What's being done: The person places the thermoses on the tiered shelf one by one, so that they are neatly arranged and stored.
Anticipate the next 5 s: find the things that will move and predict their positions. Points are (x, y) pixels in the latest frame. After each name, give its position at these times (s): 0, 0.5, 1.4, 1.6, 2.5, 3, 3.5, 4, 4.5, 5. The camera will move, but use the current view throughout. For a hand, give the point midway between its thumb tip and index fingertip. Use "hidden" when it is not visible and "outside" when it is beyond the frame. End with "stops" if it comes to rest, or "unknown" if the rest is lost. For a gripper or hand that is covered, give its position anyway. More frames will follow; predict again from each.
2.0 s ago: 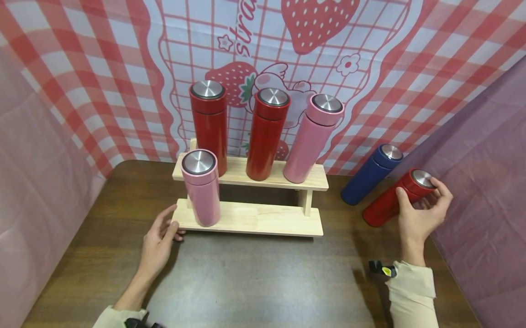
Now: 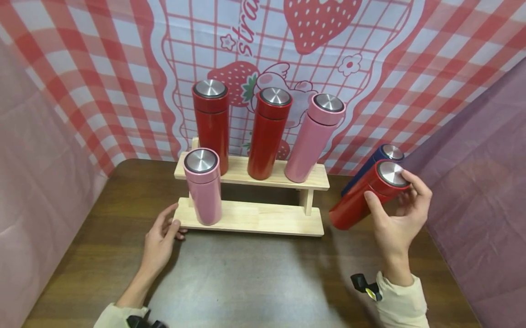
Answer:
red thermos with steel lid: (369, 195) (352, 196) (313, 197) (305, 197) (271, 195) (266, 192) stops
right hand: (390, 181) (371, 182) (328, 180) (321, 181) (281, 177) (276, 175) (274, 176) (274, 177) (274, 176) (285, 176)

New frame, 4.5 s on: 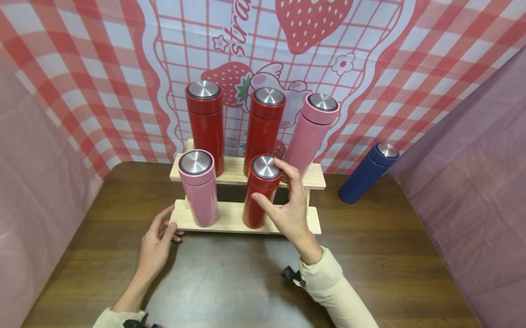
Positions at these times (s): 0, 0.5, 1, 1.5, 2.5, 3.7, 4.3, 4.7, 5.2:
right hand: (269, 176) (280, 176) (313, 175) (337, 171) (377, 166) (387, 162) (383, 160) stops

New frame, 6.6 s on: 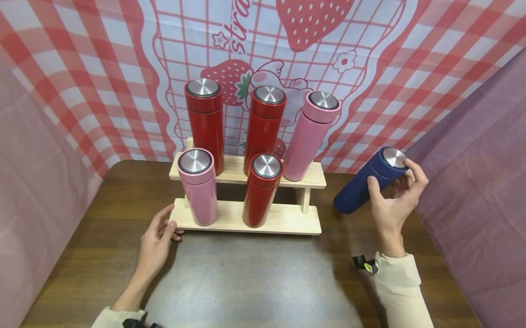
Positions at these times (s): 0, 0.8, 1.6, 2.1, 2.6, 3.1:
blue thermos with steel lid: (369, 181) (350, 190) (315, 194) (306, 194) stops
right hand: (392, 169) (374, 178) (335, 179) (324, 179) stops

